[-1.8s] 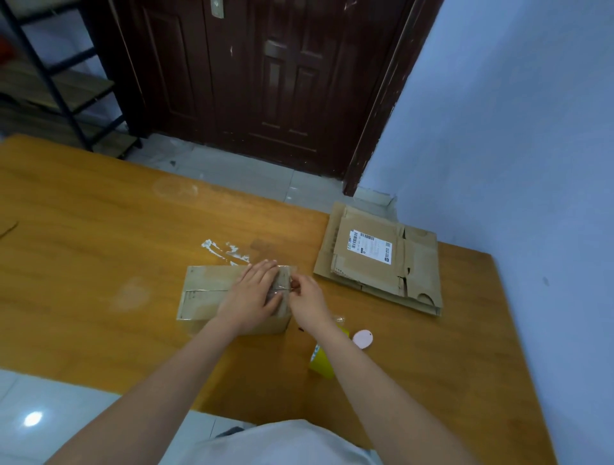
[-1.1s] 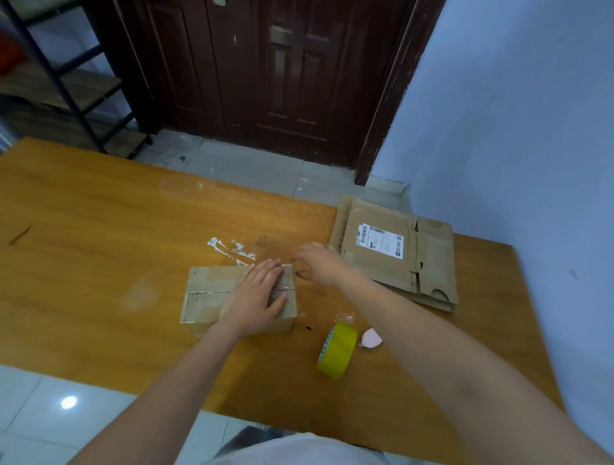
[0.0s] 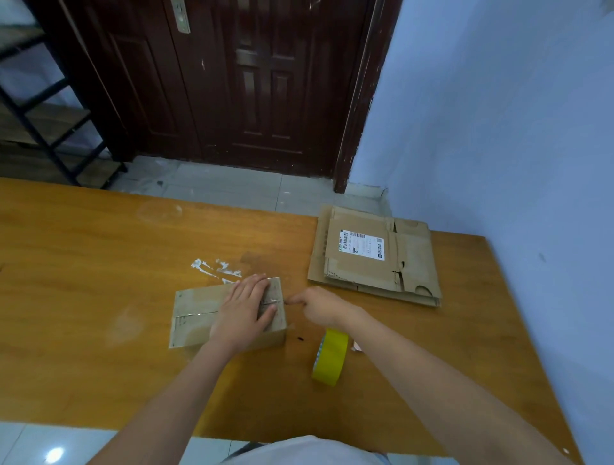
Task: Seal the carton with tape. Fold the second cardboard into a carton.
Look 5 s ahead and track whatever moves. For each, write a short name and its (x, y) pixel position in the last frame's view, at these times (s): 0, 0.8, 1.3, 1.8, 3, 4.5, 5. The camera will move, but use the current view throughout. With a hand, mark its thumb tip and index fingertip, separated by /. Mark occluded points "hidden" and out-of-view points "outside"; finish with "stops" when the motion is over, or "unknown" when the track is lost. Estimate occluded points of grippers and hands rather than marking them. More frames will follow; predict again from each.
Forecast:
small carton with yellow sticker: (228, 316) (227, 318) (228, 317) (228, 317) (240, 221) (219, 204) (216, 200)
left hand: (276, 304)/(268, 276) (274, 304)/(268, 277) (274, 303)/(269, 279) (275, 304)/(267, 283) (195, 252)/(185, 220) (181, 171)/(171, 175) (314, 217)/(311, 211)
right hand: (308, 304)/(283, 300) (297, 349)/(303, 341) (288, 329)/(296, 313) (283, 326)/(286, 312) (282, 241)/(289, 216) (257, 181)/(260, 203) (389, 226)/(384, 242)

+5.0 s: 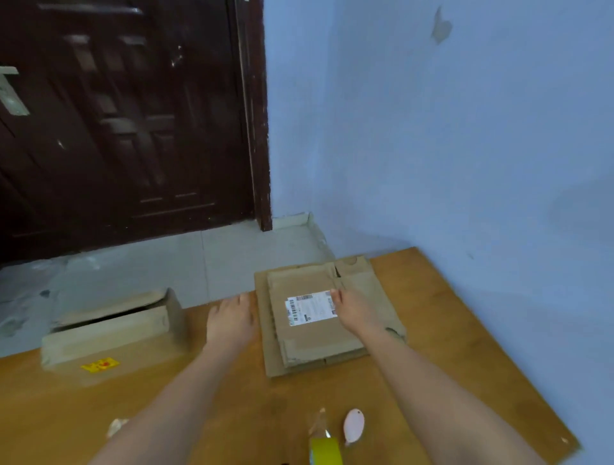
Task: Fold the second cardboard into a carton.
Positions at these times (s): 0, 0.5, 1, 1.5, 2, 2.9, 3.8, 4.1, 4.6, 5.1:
cardboard carton with white shipping label: (331, 309) (331, 308) (343, 273) (232, 290) (138, 421) outside outside outside outside outside
left hand: (251, 310)/(245, 302) (290, 324)/(275, 323) (295, 283)/(288, 272) (160, 356)/(150, 325) outside outside outside outside outside outside
right hand: (334, 289)/(335, 306) (380, 303)/(387, 299) (391, 264)/(406, 266) (309, 259)/(312, 248) (236, 378)/(237, 354) (197, 439)/(182, 421) outside/(169, 412) (159, 462)/(160, 436) outside/(152, 440) outside/(174, 397)

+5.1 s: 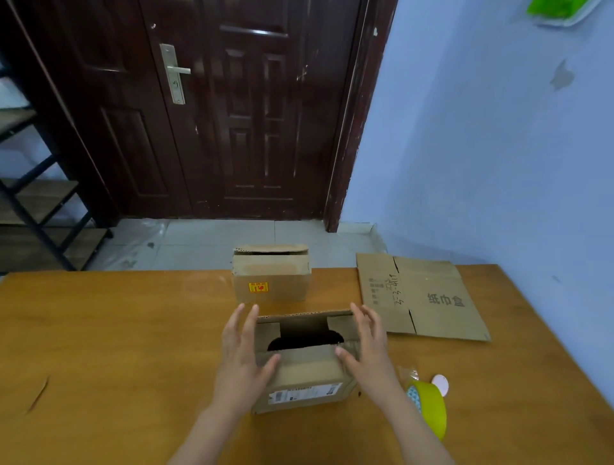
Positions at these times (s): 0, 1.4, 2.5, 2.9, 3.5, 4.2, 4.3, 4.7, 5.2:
cardboard carton with white shipping label: (303, 361) (316, 359) (304, 370) (299, 367) (305, 385) (305, 379) (305, 379) (304, 377) (301, 385)
left hand: (280, 352)/(259, 306) (267, 337)/(257, 325) (249, 414)/(250, 401) (244, 413)/(242, 409) (231, 364)/(233, 354) (277, 400)/(280, 348) (282, 406)/(285, 346) (291, 407)/(285, 349) (283, 396)/(278, 347)
right hand: (335, 346)/(351, 303) (368, 323)/(358, 323) (354, 417)/(344, 408) (354, 400)/(344, 383) (371, 356)/(366, 343) (328, 378)/(350, 330) (323, 376)/(351, 329) (328, 345)/(348, 334) (343, 358)/(350, 331)

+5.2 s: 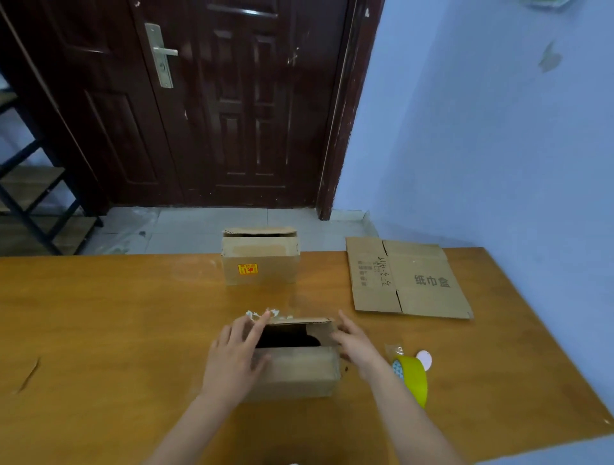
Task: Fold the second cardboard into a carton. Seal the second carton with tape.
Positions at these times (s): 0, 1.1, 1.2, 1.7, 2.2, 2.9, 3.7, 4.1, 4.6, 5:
yellow tape roll: (412, 380) (412, 380) (408, 378) (394, 379) (408, 344) (351, 327) (326, 277) (345, 295) (383, 334) (378, 323)
left hand: (270, 369)/(266, 322) (306, 354)/(299, 325) (306, 354)/(299, 324) (308, 351)/(298, 326) (336, 331)/(319, 303) (312, 278)/(309, 291) (258, 261)/(265, 271) (206, 294)/(214, 299) (222, 312)/(233, 322) (221, 332)/(231, 339)
right hand: (329, 333)/(336, 308) (407, 352)/(409, 367) (404, 349)/(406, 359) (386, 355)/(392, 359) (381, 303)/(389, 308) (312, 279)/(327, 292) (329, 282)/(322, 256) (339, 304)/(346, 280) (363, 335)/(358, 301) (367, 339)/(366, 306)

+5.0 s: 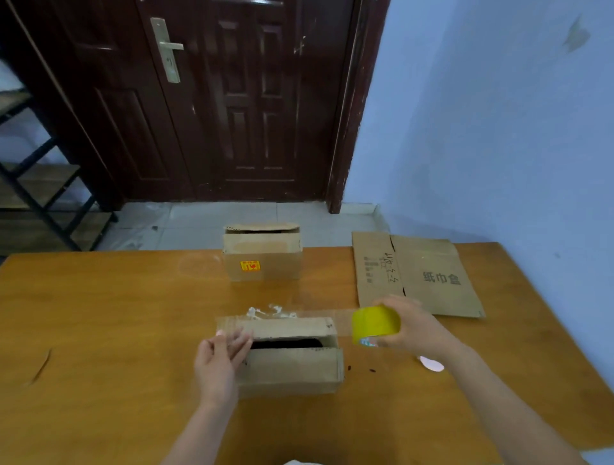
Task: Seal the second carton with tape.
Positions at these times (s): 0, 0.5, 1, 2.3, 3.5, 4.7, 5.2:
cardboard carton with white shipping label: (286, 357) (284, 357) (284, 358) (282, 355) (285, 355) (266, 350) (236, 330)
yellow tape roll: (376, 326) (374, 336) (380, 339) (348, 347) (344, 349) (326, 388) (294, 376)
left hand: (218, 331)/(228, 339) (219, 342)/(223, 343) (216, 344)/(223, 338) (191, 343)/(213, 338) (230, 354)/(229, 362) (226, 304)/(214, 308) (277, 336)/(267, 311)
right hand: (367, 341)/(366, 306) (364, 351)/(367, 324) (377, 350)/(375, 327) (349, 356)/(335, 329) (343, 360)/(332, 327) (321, 401)/(320, 367) (279, 380)/(283, 353)

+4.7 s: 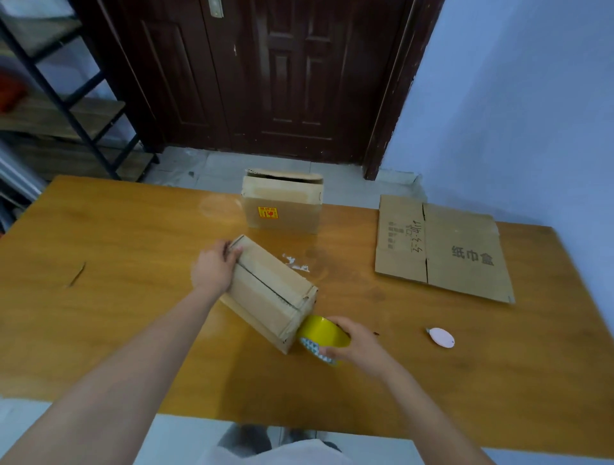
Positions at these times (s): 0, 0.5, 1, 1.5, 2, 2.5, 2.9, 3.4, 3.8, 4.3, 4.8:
cardboard carton with white shipping label: (269, 292) (239, 267) stops
yellow tape roll: (322, 338) (292, 321) (310, 351) (312, 347) (314, 345) (314, 345) (314, 345) (314, 345) (314, 345) (310, 349) (307, 350)
small pink oval cutter: (441, 337) (441, 337) (441, 337) (441, 337) (436, 330) (395, 302) (308, 303) (306, 298) (358, 314) (364, 317) (364, 317)
left hand: (236, 243)/(226, 246) (280, 280)/(275, 256) (285, 283)/(278, 257) (297, 335)/(272, 294) (301, 332)/(271, 285) (309, 321)/(272, 269) (305, 333)/(268, 278) (304, 332)/(267, 280) (309, 323)/(270, 271) (294, 313)/(273, 269) (284, 295)/(272, 283)
right hand: (315, 348)/(320, 318) (277, 321)/(286, 299) (283, 331)/(308, 337) (283, 338)/(305, 337) (418, 325)/(442, 312) (391, 309)/(391, 294) (300, 310)/(302, 291) (298, 302)/(301, 287) (358, 319)/(362, 306) (279, 317)/(285, 315) (282, 321)/(285, 321)

